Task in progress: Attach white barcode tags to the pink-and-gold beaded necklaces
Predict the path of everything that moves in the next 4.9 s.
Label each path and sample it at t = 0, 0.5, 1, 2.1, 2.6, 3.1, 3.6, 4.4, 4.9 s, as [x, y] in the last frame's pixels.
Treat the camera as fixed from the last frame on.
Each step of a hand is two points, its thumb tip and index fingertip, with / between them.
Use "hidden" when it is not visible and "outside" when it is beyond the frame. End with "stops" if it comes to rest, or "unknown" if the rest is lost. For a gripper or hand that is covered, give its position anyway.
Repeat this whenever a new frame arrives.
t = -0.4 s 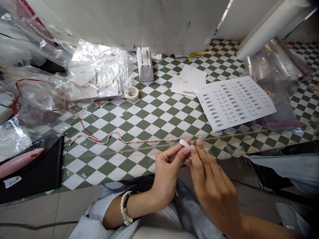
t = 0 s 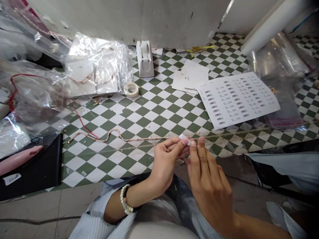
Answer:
white barcode tag: [185, 141] [185, 147] [188, 147] [183, 157] [181, 147] [180, 149] [180, 151] [180, 151] [172, 160]
pink-and-gold beaded necklace: [134, 139] [134, 139] [134, 139] [139, 139] stops
left hand: [190, 139]/[189, 141] [188, 142]/[185, 146] [190, 143]/[184, 135] [182, 137]/[185, 141] [180, 141]/[182, 145] [180, 144]/[179, 146] [180, 145]/[179, 143] [179, 144]/[178, 147] [177, 146]/[180, 148]
right hand: [191, 159]/[193, 143] [201, 148]/[194, 140] [187, 150]/[191, 153] [179, 155]/[184, 161] [179, 146]/[181, 151] [177, 145]/[179, 150] [178, 144]/[178, 150] [177, 145]/[181, 152] [171, 149]/[173, 157]

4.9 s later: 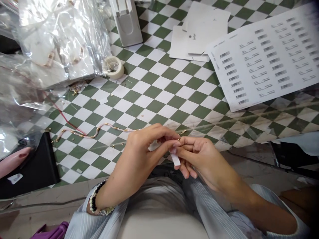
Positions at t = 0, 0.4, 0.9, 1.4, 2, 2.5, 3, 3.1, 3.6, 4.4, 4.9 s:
white barcode tag: [174, 153] [173, 147] [170, 149] [169, 147] [166, 147] [167, 144] [170, 144] [171, 143] [170, 140] [162, 135] [163, 136]
pink-and-gold beaded necklace: [136, 130] [136, 130] [136, 130] [137, 131] [136, 130] [135, 130] [134, 130] [134, 130] [133, 130] [127, 130] [127, 130]
left hand: [176, 141]/[180, 144] [172, 146]/[180, 144] [170, 145]/[175, 144] [164, 148]/[167, 146] [164, 138]/[164, 146] [172, 140]/[164, 142] [176, 141]/[166, 142] [177, 141]/[166, 143] [174, 136]/[162, 141] stops
right hand: [168, 146]/[173, 153] [169, 142]/[171, 150] [165, 145]/[170, 154] [165, 144]/[167, 152] [158, 147]/[166, 152] [164, 144]/[168, 130] [167, 146]/[174, 151] [170, 145]/[177, 149] [173, 142]/[181, 146] [178, 139]/[181, 143] [180, 138]/[185, 140]

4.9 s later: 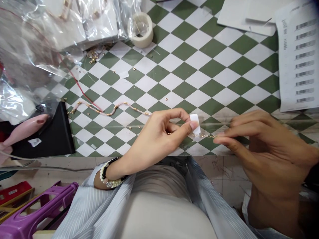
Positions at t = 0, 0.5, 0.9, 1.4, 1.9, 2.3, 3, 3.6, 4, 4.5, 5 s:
white barcode tag: [196, 128] [196, 130] [197, 133] [198, 135] [200, 136] [199, 135] [197, 130] [196, 129] [196, 127] [193, 126] [188, 122]
pink-and-gold beaded necklace: [149, 114] [149, 115] [150, 115] [151, 116] [151, 116] [152, 117] [151, 117] [150, 117] [149, 117] [144, 114] [140, 113]
left hand: [211, 127]/[192, 132] [210, 130]/[190, 141] [208, 130]/[190, 143] [205, 129]/[190, 145] [205, 132]/[192, 146] [206, 131]/[194, 146] [206, 127]/[193, 141] [210, 126]/[187, 140] [210, 123]/[191, 137] [192, 115]/[181, 130] [190, 117]/[181, 132]
right hand: [214, 133]/[223, 137] [216, 138]/[226, 143] [217, 139]/[225, 145] [219, 143]/[227, 151] [219, 147]/[225, 152] [215, 141]/[224, 145] [202, 148]/[201, 159] [202, 136]/[200, 134] [198, 138]/[195, 133] [207, 138]/[207, 138] [211, 134]/[206, 133]

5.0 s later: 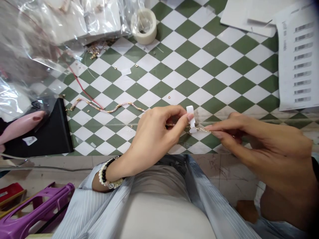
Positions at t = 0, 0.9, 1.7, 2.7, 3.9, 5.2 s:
white barcode tag: [192, 120] [192, 122] [196, 123] [196, 129] [196, 126] [199, 126]
left hand: [194, 115]/[185, 130] [195, 115]/[184, 131] [206, 117]/[192, 136] [209, 115]/[183, 135] [207, 124]/[204, 124] [205, 126]/[212, 115]
right hand: [215, 132]/[210, 130] [215, 131]/[215, 129] [210, 127]/[208, 126] [202, 141]/[195, 149] [196, 129]/[198, 133] [199, 127]/[199, 131]

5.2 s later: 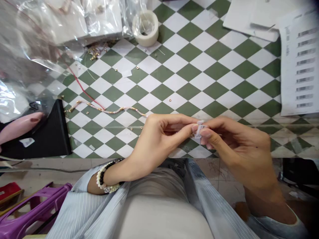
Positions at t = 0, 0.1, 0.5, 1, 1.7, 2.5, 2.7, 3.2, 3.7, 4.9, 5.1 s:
white barcode tag: [199, 131] [199, 131] [198, 130] [198, 130] [198, 131] [198, 129] [198, 129] [198, 128] [197, 132] [192, 132] [196, 134]
pink-and-gold beaded necklace: [146, 116] [146, 116] [145, 116] [146, 116] [146, 116] [147, 116] [147, 116] [148, 116] [152, 119] [150, 118] [149, 118]
left hand: [206, 131]/[213, 121] [206, 132]/[213, 120] [207, 130]/[213, 121] [208, 128]/[210, 123] [207, 128]/[208, 123] [208, 129]/[206, 127] [208, 128]/[203, 129] [204, 124]/[200, 132] [199, 129]/[197, 131] [194, 126]/[192, 130] [199, 130]/[194, 136]
right hand: [200, 131]/[200, 135] [198, 132]/[200, 136] [198, 128]/[197, 135] [198, 128]/[199, 138] [196, 128]/[199, 138] [195, 127]/[195, 136] [195, 127]/[196, 137] [196, 127]/[196, 138] [195, 133]/[194, 137] [212, 130]/[206, 133] [196, 136]/[198, 125]

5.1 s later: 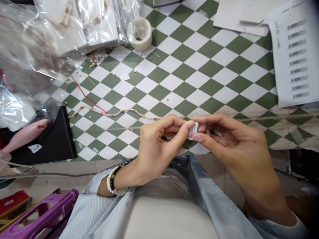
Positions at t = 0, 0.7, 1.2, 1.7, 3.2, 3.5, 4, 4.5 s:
white barcode tag: [194, 130] [199, 123] [202, 120] [202, 115] [179, 100] [182, 108] [188, 122] [187, 121]
pink-and-gold beaded necklace: [149, 118] [145, 118] [144, 116] [142, 115] [121, 111] [118, 113] [123, 112] [128, 112]
left hand: [197, 126]/[192, 132] [210, 130]/[202, 136] [206, 117]/[199, 133] [209, 128]/[200, 132] [170, 103]/[170, 110] [172, 121]/[178, 117] [166, 116]/[177, 107] [188, 117]/[189, 121]
right hand: [194, 132]/[195, 122] [200, 120]/[197, 120] [208, 107]/[204, 116] [201, 113]/[202, 116] [170, 126]/[171, 119] [195, 124]/[198, 105] [191, 125]/[194, 124] [189, 124]/[194, 119]

